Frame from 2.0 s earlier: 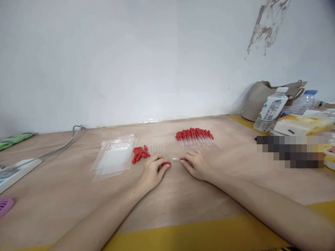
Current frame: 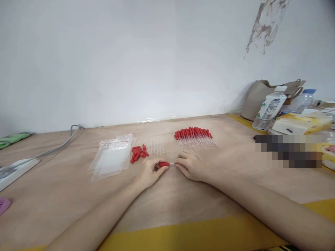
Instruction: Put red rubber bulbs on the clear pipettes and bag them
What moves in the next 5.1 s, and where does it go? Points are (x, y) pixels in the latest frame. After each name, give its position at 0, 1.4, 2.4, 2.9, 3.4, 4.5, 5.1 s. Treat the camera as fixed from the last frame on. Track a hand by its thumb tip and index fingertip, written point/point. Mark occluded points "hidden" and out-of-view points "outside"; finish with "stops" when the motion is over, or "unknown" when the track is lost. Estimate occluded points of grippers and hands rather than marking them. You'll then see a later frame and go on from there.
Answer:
red rubber bulb: (164, 165) (175, 141) hidden hidden hidden hidden hidden
red rubber bulb: hidden hidden hidden hidden (143, 152) (162, 161) (162, 164)
clear pipette: hidden hidden hidden (181, 148) hidden (181, 153) (172, 161)
pile of red rubber bulbs: (139, 153) (139, 153) (147, 149) (147, 149) (147, 150) stops
left hand: (167, 166)/(168, 163) (161, 162)/(163, 160) (156, 148)/(154, 148) (154, 150)/(154, 149) (154, 156)/(149, 150) (164, 163)/(161, 162) (168, 167)/(162, 163)
right hand: (178, 164)/(178, 166) (172, 143)/(173, 144) (177, 150)/(176, 148) (184, 152)/(181, 152) unknown

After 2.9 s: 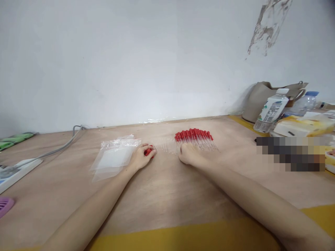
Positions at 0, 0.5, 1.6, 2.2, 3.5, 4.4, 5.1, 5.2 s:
red rubber bulb: hidden (143, 153) (163, 162) (163, 166) (163, 166) (163, 167) (185, 138) (184, 138)
clear pipette: (181, 149) hidden (182, 155) (172, 163) (175, 164) (174, 167) hidden hidden
left hand: (155, 151)/(154, 150) (155, 157)/(149, 152) (164, 165)/(161, 163) (168, 169)/(163, 164) (168, 168)/(169, 166) (168, 169)/(169, 167) (144, 171)/(147, 169) (143, 171)/(145, 171)

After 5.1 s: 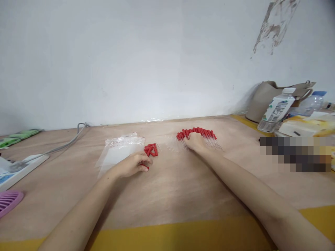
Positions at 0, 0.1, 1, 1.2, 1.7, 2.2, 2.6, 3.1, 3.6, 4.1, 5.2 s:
red rubber bulb: (146, 168) (146, 168) (165, 162) (165, 161) (165, 161) (167, 167) (167, 165) (167, 166) (167, 167) (192, 144) (184, 139)
clear pipette: hidden hidden (180, 143) (182, 153) (176, 161) (178, 165) (177, 164) (177, 165) (176, 166) hidden hidden
left hand: (148, 168)/(151, 166) (147, 168)/(148, 168) (169, 163)/(168, 165) (169, 163)/(168, 165) (169, 164)/(168, 166) (171, 168)/(172, 171) (170, 167)/(172, 167) (171, 169)/(171, 168) (171, 169)/(171, 168) (164, 163)/(164, 156) (165, 164)/(165, 161)
right hand: (187, 138)/(189, 141) (185, 138)/(188, 141) (181, 143)/(179, 141) (185, 155)/(180, 152) (183, 164)/(179, 163) (182, 164)/(177, 165) (181, 164)/(178, 165) (181, 165)/(179, 167) (177, 164)/(180, 171) (188, 147)/(189, 152) (183, 141)/(185, 144)

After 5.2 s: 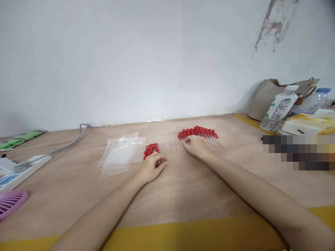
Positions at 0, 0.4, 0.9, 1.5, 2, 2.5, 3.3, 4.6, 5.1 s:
red rubber bulb: hidden hidden (148, 152) (165, 163) (168, 159) (171, 164) (169, 165) (176, 137) (177, 137)
clear pipette: hidden hidden (190, 152) (182, 156) (178, 160) (180, 164) (179, 164) (180, 142) hidden
left hand: (166, 163)/(167, 161) (153, 152)/(149, 151) (150, 153)/(148, 154) (167, 163)/(167, 161) (169, 160)/(170, 160) (173, 165)/(174, 166) (172, 167)/(173, 167) (158, 156)/(155, 152) (157, 154)/(155, 153)
right hand: (184, 141)/(186, 144) (179, 145)/(179, 146) (191, 152)/(193, 155) (189, 158)/(184, 158) (184, 162)/(183, 163) (184, 163)/(180, 165) (185, 163)/(183, 166) (178, 139)/(182, 144) (175, 140)/(179, 142)

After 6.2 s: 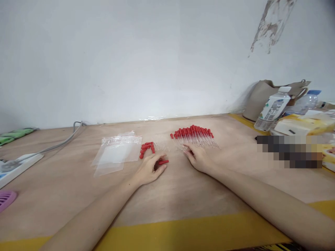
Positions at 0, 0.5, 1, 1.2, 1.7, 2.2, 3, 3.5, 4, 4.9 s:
red rubber bulb: (163, 162) (163, 157) (163, 159) (165, 163) (161, 160) (163, 162) (168, 155) (176, 136) hidden hidden
clear pipette: (183, 147) (174, 158) (174, 159) (175, 163) (172, 160) (174, 162) (177, 159) hidden hidden hidden
clear pipette: hidden hidden hidden hidden hidden hidden hidden hidden (167, 146) (185, 149)
left hand: (164, 165)/(168, 157) (164, 159)/(166, 159) (166, 160)/(166, 160) (167, 164)/(169, 165) (166, 163)/(166, 161) (168, 166)/(168, 165) (164, 162)/(165, 153) (164, 163)/(165, 160) (164, 163)/(165, 160) (144, 154)/(144, 150)
right hand: (186, 151)/(182, 148) (181, 161)/(177, 161) (179, 162)/(176, 162) (179, 163)/(176, 165) (178, 161)/(176, 160) (177, 162)/(176, 165) (179, 158)/(181, 164) (176, 138)/(178, 141) (168, 142)/(171, 143) (189, 152)/(190, 154)

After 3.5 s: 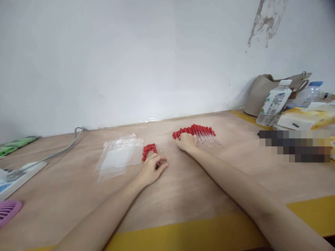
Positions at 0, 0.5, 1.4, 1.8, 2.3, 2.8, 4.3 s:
red rubber bulb: hidden hidden (144, 155) (147, 155) (159, 157) (166, 162) (168, 166)
clear pipette: hidden (169, 147) (187, 149) (188, 152) (184, 154) (178, 161) (178, 165)
left hand: (167, 164)/(168, 161) (167, 164)/(168, 161) (146, 156)/(147, 152) (146, 158)/(150, 152) (159, 157)/(160, 157) (170, 163)/(170, 164) (172, 169)/(173, 167)
right hand: (178, 138)/(179, 141) (169, 142)/(173, 143) (191, 152)/(193, 154) (191, 153)/(193, 155) (187, 157)/(182, 155) (184, 164)/(179, 164) (182, 164)/(180, 167)

